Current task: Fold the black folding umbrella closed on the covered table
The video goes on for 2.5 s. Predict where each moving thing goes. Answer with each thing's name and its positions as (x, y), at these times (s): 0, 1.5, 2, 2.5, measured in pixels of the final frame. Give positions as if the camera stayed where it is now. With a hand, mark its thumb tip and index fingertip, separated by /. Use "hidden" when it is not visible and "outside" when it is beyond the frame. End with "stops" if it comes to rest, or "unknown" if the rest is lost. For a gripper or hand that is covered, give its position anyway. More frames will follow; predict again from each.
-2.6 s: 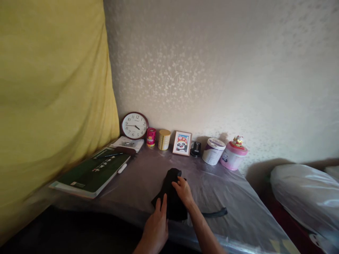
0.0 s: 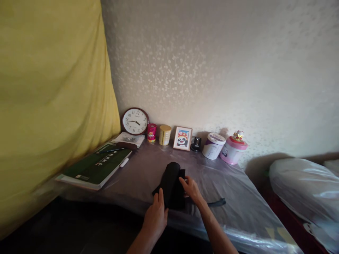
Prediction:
right hand: (181, 178)/(181, 178) (165, 179)/(162, 175) (169, 179)/(165, 176) (169, 165)/(165, 166)

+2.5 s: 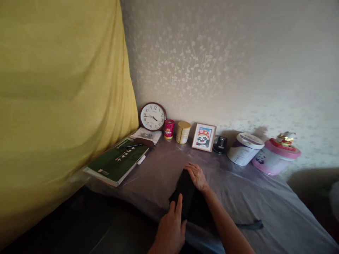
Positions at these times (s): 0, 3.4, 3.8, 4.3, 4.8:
black folding umbrella: (185, 195) (204, 210) (208, 222) (209, 228) (212, 243)
right hand: (189, 170)/(183, 169) (209, 202)/(209, 191) (216, 207)/(208, 198) (213, 219)/(210, 206) (218, 228)/(215, 208)

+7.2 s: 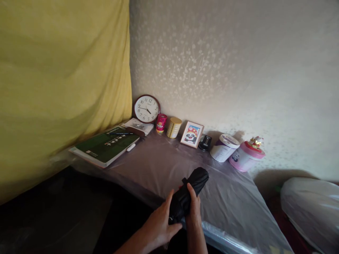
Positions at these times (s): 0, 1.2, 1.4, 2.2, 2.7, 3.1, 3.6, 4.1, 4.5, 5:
black folding umbrella: (187, 194) (181, 185) (182, 185) (180, 185) (180, 185) (181, 185) (181, 185) (178, 185) (175, 182) (172, 180)
left hand: (177, 223)/(174, 190) (172, 203)/(181, 189) (171, 204)/(178, 188) (162, 209)/(172, 186) (159, 206)/(173, 189) (158, 206)/(173, 189) (160, 205)/(172, 188) (165, 201)/(165, 181) (157, 185)/(153, 173) (144, 189)/(157, 170)
right hand: (188, 185)/(184, 185) (186, 183)/(183, 185) (181, 181)/(179, 182) (179, 180)/(176, 174) (180, 180)/(176, 173) (198, 190)/(195, 185) (190, 189)/(188, 185) (211, 196)/(208, 194) (211, 198)/(207, 194) (212, 199)/(206, 195)

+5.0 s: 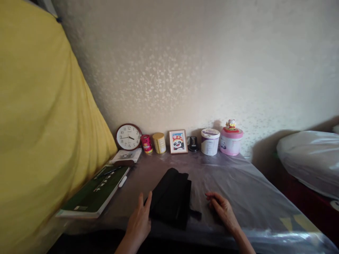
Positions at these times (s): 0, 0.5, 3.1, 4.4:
black folding umbrella: (169, 196) (171, 182) (188, 196) (189, 198)
left hand: (143, 220)/(151, 193) (159, 210)/(158, 200) unknown
right hand: (210, 197)/(206, 195) (212, 199)/(207, 196) (204, 180)/(197, 174) (175, 182)/(176, 185)

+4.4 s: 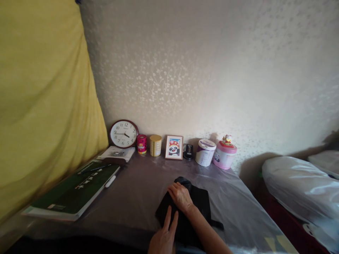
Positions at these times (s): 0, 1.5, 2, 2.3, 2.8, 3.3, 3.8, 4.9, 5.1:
left hand: (167, 246)/(177, 213) (164, 246)/(176, 211) (164, 248)/(172, 210) (164, 247)/(173, 211) (170, 242)/(171, 212) (179, 219)/(172, 211) (164, 220)/(165, 207) (166, 235)/(175, 213) (167, 234)/(176, 213)
right hand: (169, 190)/(169, 193) (205, 187)/(202, 186) (199, 196)/(197, 195) (185, 185)/(184, 184) (172, 185)/(173, 182) (173, 185)/(174, 181) (170, 186)/(171, 181) (167, 198)/(162, 199) (170, 196)/(164, 197)

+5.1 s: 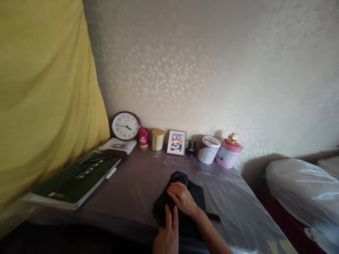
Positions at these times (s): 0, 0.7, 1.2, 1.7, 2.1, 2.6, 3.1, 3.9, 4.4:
left hand: (166, 230)/(176, 209) (162, 237)/(172, 207) (157, 233)/(164, 204) (156, 238)/(164, 205) (159, 236)/(167, 211) (162, 236)/(165, 216) (159, 238)/(170, 210) (158, 245)/(169, 206) (163, 230)/(165, 203)
right hand: (170, 193)/(165, 193) (195, 178)/(192, 178) (198, 193)/(196, 196) (191, 184)/(191, 190) (177, 177)/(176, 177) (169, 181)/(166, 184) (166, 200)/(160, 201) (178, 172)/(175, 173) unknown

